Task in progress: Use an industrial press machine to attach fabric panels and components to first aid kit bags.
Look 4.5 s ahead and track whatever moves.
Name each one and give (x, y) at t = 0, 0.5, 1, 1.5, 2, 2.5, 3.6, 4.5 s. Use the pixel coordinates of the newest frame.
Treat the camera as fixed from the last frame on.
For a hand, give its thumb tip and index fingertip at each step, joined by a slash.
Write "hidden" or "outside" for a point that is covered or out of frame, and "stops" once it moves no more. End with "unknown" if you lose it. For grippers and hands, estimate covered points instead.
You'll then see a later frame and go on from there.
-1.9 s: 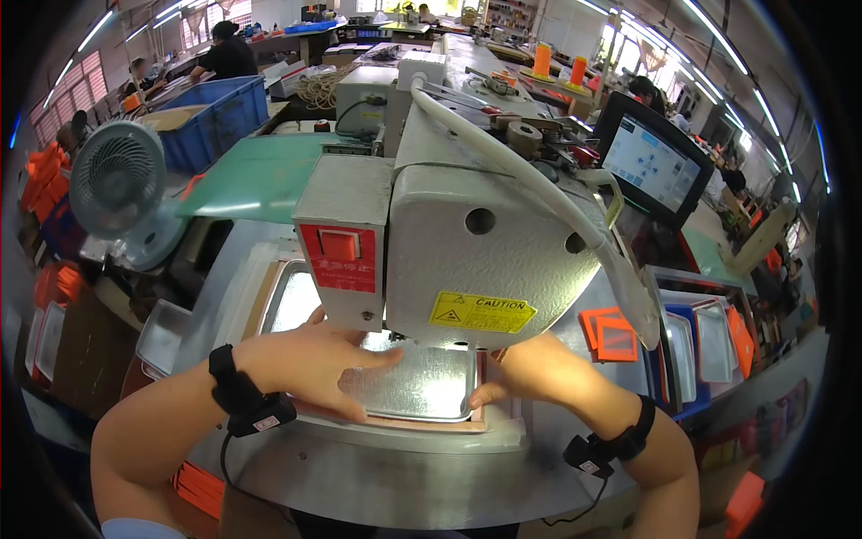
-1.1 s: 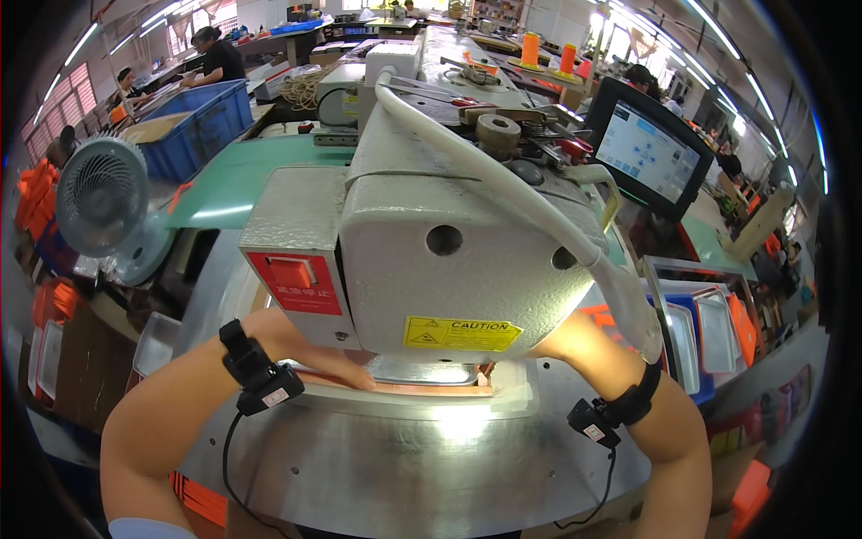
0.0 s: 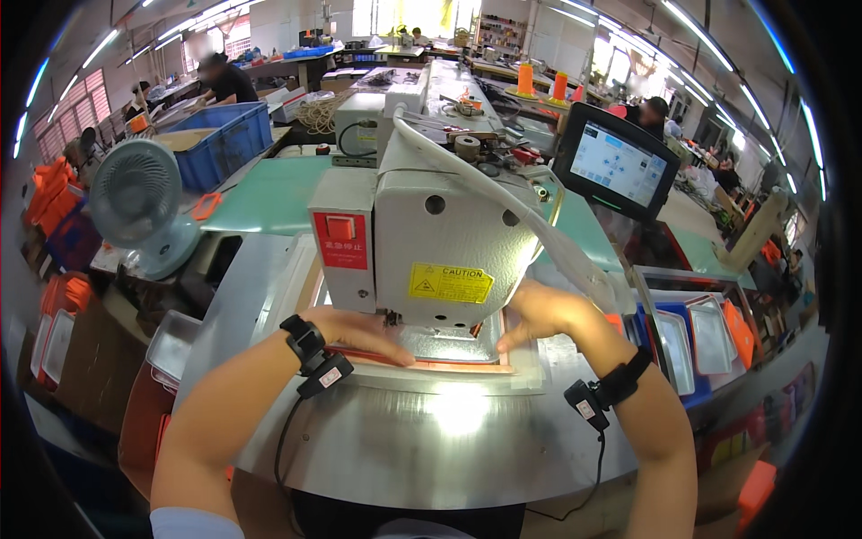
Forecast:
orange first aid case shell with silver lining: (418, 337) (413, 372) (365, 370) (300, 349) (185, 354) (205, 360) (242, 368) (147, 400)
left hand: (412, 369)/(406, 324) (384, 399)/(381, 348) (271, 368)/(274, 347) (307, 407)/(301, 381) (212, 434)/(217, 411) (225, 417)/(228, 393) (261, 424)/(267, 404) (202, 401)/(225, 365)
right hand: (502, 352)/(487, 293) (501, 412)/(512, 344) (466, 386)/(464, 362) (419, 390)/(405, 363) (473, 368)/(471, 366) (452, 379)/(445, 370) (423, 432)/(402, 400) (457, 440)/(438, 428)

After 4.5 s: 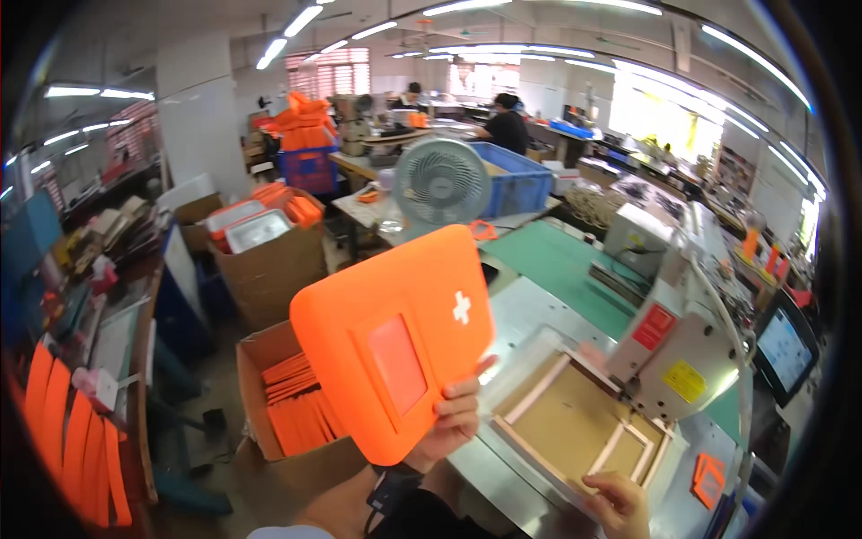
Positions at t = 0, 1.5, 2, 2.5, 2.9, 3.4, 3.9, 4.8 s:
orange first aid case shell with silver lining: (396, 340) (388, 352) (296, 283) (375, 314) (407, 320) stops
orange frame with clear window: (710, 482) (710, 482) (710, 482) (710, 482) (707, 484) (704, 490) (619, 461) (612, 462)
left hand: (449, 370)/(492, 358) (429, 375)/(442, 383) (300, 318)/(303, 319) (347, 309)/(347, 310) (394, 327)/(408, 306) (559, 479)/(589, 453) (536, 407)/(566, 388) (586, 477)/(612, 445)

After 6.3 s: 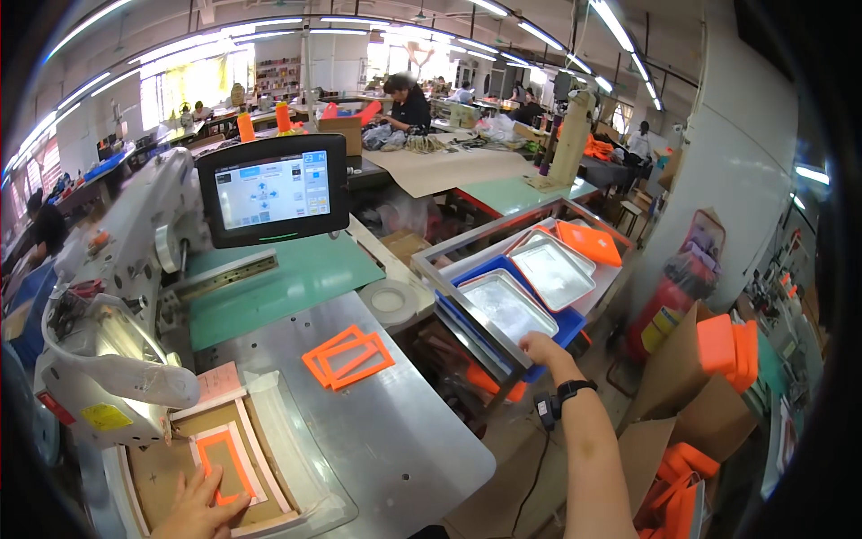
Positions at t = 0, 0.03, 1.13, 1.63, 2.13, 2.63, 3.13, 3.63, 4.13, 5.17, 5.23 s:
orange first aid case shell with silver lining: (506, 310) (513, 309) outside (162, 487) (183, 479) (193, 479) (194, 476) (193, 479) (204, 471) (198, 479) (198, 479)
orange frame with clear window: (225, 468) (227, 466) (168, 476) hidden hidden hidden hidden hidden hidden hidden hidden
right hand: (522, 359)/(519, 353) (523, 357)/(521, 351) outside/(389, 516) (270, 502)/(270, 492) (300, 512)/(285, 505) (296, 513)/(289, 504) (299, 511)/(292, 507) (297, 513)/(291, 510) (277, 438)/(261, 430) (305, 486)/(273, 430) (306, 485)/(272, 429)

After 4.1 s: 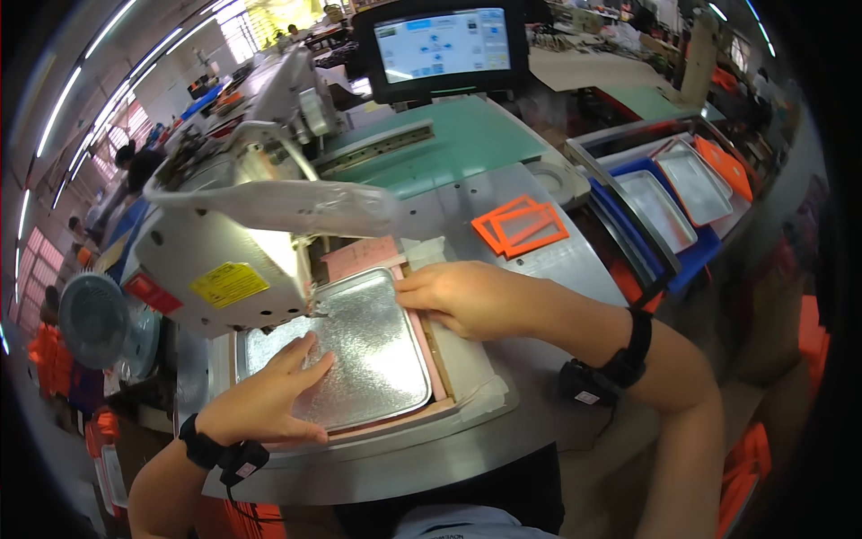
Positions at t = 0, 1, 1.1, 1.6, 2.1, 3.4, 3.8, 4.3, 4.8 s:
orange first aid case shell with silver lining: (337, 357) (328, 368) (328, 368) (326, 369) (325, 370) (295, 352) (294, 345) (321, 346) (333, 336)
left hand: (328, 447)/(328, 358) (339, 440)/(353, 369) (341, 440)/(354, 368) (340, 440)/(354, 369) (339, 442)/(354, 371) (296, 413)/(312, 352) (288, 390)/(299, 344) (292, 373)/(297, 334) (310, 367)/(311, 333)
right hand: (431, 314)/(413, 307) (452, 373)/(424, 308) (454, 372)/(423, 306) (454, 371)/(419, 304) (454, 373)/(422, 304) (395, 351)/(388, 319) (380, 326)/(357, 290) (413, 303)/(401, 260) (426, 302)/(391, 248)

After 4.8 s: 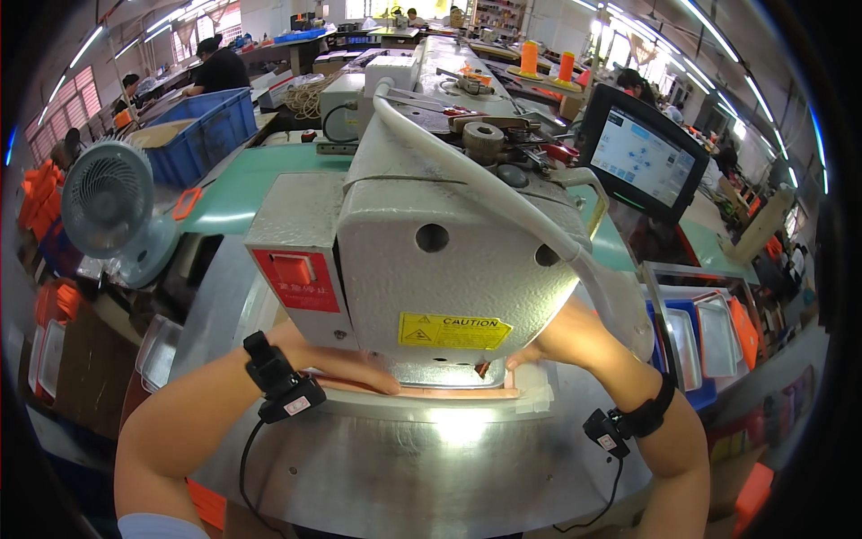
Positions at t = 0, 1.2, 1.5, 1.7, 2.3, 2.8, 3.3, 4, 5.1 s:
orange first aid case shell with silver lining: (418, 364) (392, 376) (330, 385) (302, 360) (143, 387) (194, 320) (205, 353) (188, 349) (143, 418)
left hand: (398, 394)/(393, 350) (284, 381)/(284, 344) (223, 430)/(218, 376) (266, 454)/(270, 405) (147, 462)/(148, 435) (184, 412)/(183, 380) (194, 434)/(188, 396) (192, 428)/(186, 407) (162, 423)/(177, 393)
right hand: (512, 364)/(504, 303) (494, 403)/(503, 369) (449, 403)/(447, 387) (433, 406)/(427, 389) (398, 463)/(379, 439) (483, 334)/(491, 341) (463, 430)/(459, 423) (407, 524)/(387, 518) (440, 510)/(422, 483)

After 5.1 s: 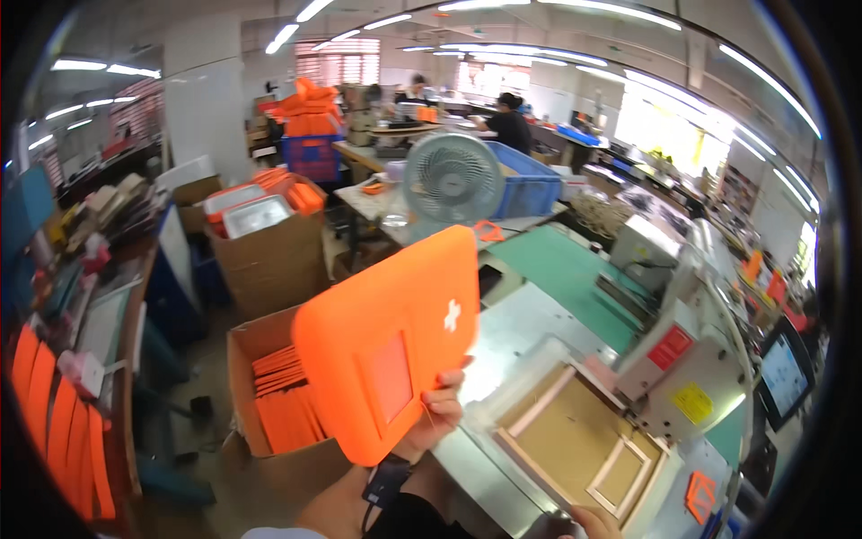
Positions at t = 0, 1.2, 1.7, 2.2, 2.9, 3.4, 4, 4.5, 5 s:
orange first aid case shell with silver lining: (391, 342) (351, 347) (316, 296) (392, 317) (399, 311) stops
orange frame with clear window: (703, 499) (703, 499) (703, 499) (703, 499) (703, 499) (699, 498) (670, 482) (616, 475) (616, 475)
left hand: (426, 361)/(469, 353) (398, 356)/(420, 353) (309, 319)/(314, 312) (360, 300)/(332, 291) (576, 508)/(614, 483) (538, 413)/(568, 390) (569, 465)/(601, 443) (571, 466)/(603, 449) (588, 482)/(617, 453)
right hand: (569, 535)/(579, 508) (503, 535)/(495, 531) outside/(493, 536) outside/(489, 538) outside (694, 514)/(709, 492) (677, 490)/(687, 469) (621, 481)/(633, 459) (619, 481)/(632, 462)

